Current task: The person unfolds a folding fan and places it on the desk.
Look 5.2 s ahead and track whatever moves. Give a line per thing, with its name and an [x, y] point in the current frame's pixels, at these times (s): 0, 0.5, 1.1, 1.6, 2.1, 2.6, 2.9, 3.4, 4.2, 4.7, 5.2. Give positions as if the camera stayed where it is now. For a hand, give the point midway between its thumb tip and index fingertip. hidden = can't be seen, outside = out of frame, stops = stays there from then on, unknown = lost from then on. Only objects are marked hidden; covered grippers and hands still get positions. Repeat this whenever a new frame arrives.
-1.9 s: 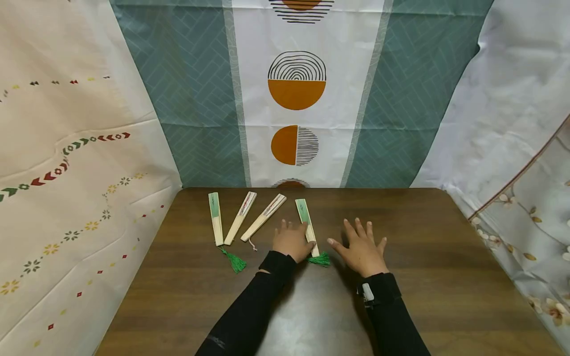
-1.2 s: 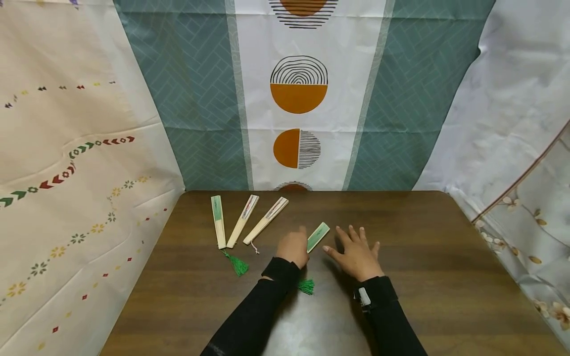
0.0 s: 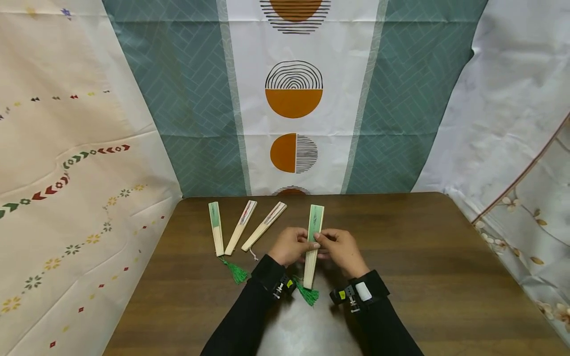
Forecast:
green folding fan with green tassel: [313, 246] [311, 249] [313, 245] [313, 244] [315, 241] [317, 236] [317, 235] [317, 231] [318, 223] [318, 219] [318, 215]
left hand: [315, 247] [313, 249] [313, 243] [312, 241] [310, 238] [308, 233] [308, 231] [304, 229] [299, 222] [297, 220] [295, 216]
right hand: [312, 236] [312, 231] [316, 229] [319, 229] [323, 228] [329, 226] [331, 225] [336, 224] [342, 223] [346, 220] [350, 218]

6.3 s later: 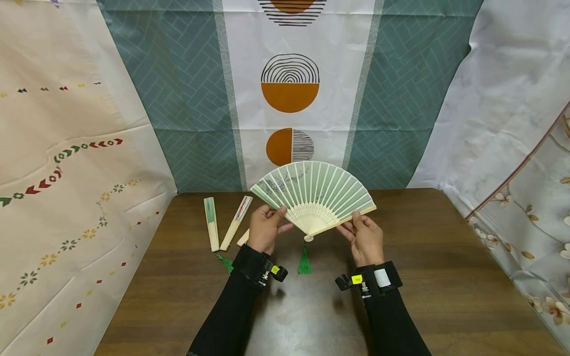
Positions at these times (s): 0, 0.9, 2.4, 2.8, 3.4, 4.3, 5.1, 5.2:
green folding fan with green tassel: [312, 199] [312, 193] [346, 190] [407, 205] [419, 214] [425, 218] stops
left hand: [283, 209] [280, 205] [306, 209] [361, 209] [377, 213] [383, 212] [343, 213] unknown
right hand: [350, 212] [354, 210] [391, 219] unknown

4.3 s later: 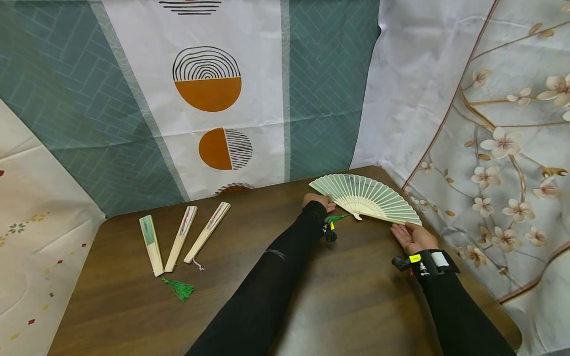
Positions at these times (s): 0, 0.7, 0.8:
left hand: [329, 197] [289, 206] unknown
right hand: [403, 220] [363, 231] unknown

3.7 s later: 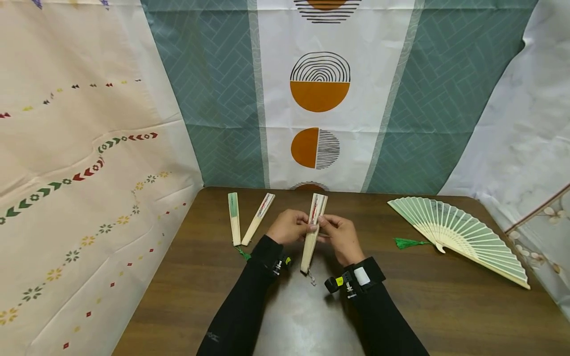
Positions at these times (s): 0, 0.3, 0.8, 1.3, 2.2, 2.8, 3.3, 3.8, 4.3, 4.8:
white folding fan with red blossoms: [313, 232] [314, 233] [316, 232] [317, 228] [318, 220] [319, 216] [321, 211] [322, 210] [322, 207] [321, 203]
left hand: [312, 228] [312, 230] [310, 229] [309, 225] [306, 217] [304, 214] [302, 211] [301, 209] [298, 209] [295, 207]
right hand: [315, 218] [318, 219] [320, 218] [324, 216] [331, 212] [337, 210] [342, 209] [344, 209] stops

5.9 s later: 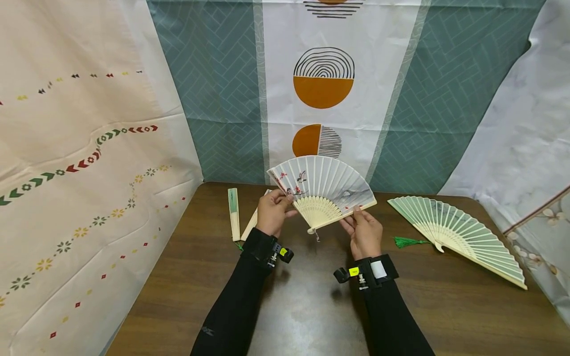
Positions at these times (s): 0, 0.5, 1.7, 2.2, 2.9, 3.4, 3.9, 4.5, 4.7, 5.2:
white folding fan with red blossoms: [319, 193] [318, 191] [317, 185] [317, 183] [318, 181] [319, 179] [319, 177] stops
left hand: [291, 195] [290, 194] [287, 190] stops
right hand: [352, 207] [352, 207] [354, 207] [355, 207] [357, 207] [358, 208] [359, 207] [361, 208] stops

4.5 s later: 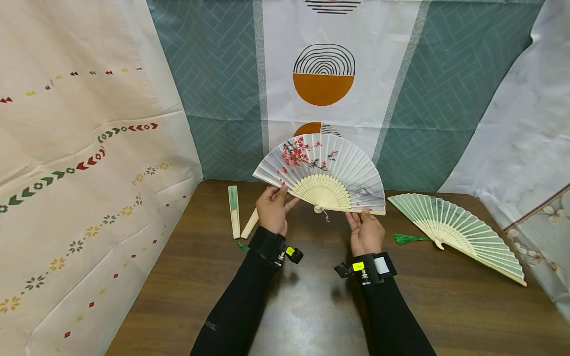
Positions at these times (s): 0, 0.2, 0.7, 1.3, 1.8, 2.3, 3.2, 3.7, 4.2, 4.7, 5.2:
white folding fan with red blossoms: [321, 174] [321, 172] [323, 172] [359, 212] [397, 257] [412, 263] [415, 261] [415, 269] stops
closed bamboo fan with red markings: [253, 220] [253, 220] [253, 220] [253, 220] [253, 220] [253, 220] [253, 220] [253, 220] [253, 220] [259, 216] [276, 238]
left hand: [285, 183] [285, 184] [286, 186] [311, 215] [341, 241] [356, 246] [363, 244] [358, 246] [318, 218] [272, 224] [276, 233]
right hand: [361, 206] [363, 206] [365, 207] [401, 247] [442, 292] [460, 304] [474, 311] [473, 324] [443, 301] [312, 240] [300, 237]

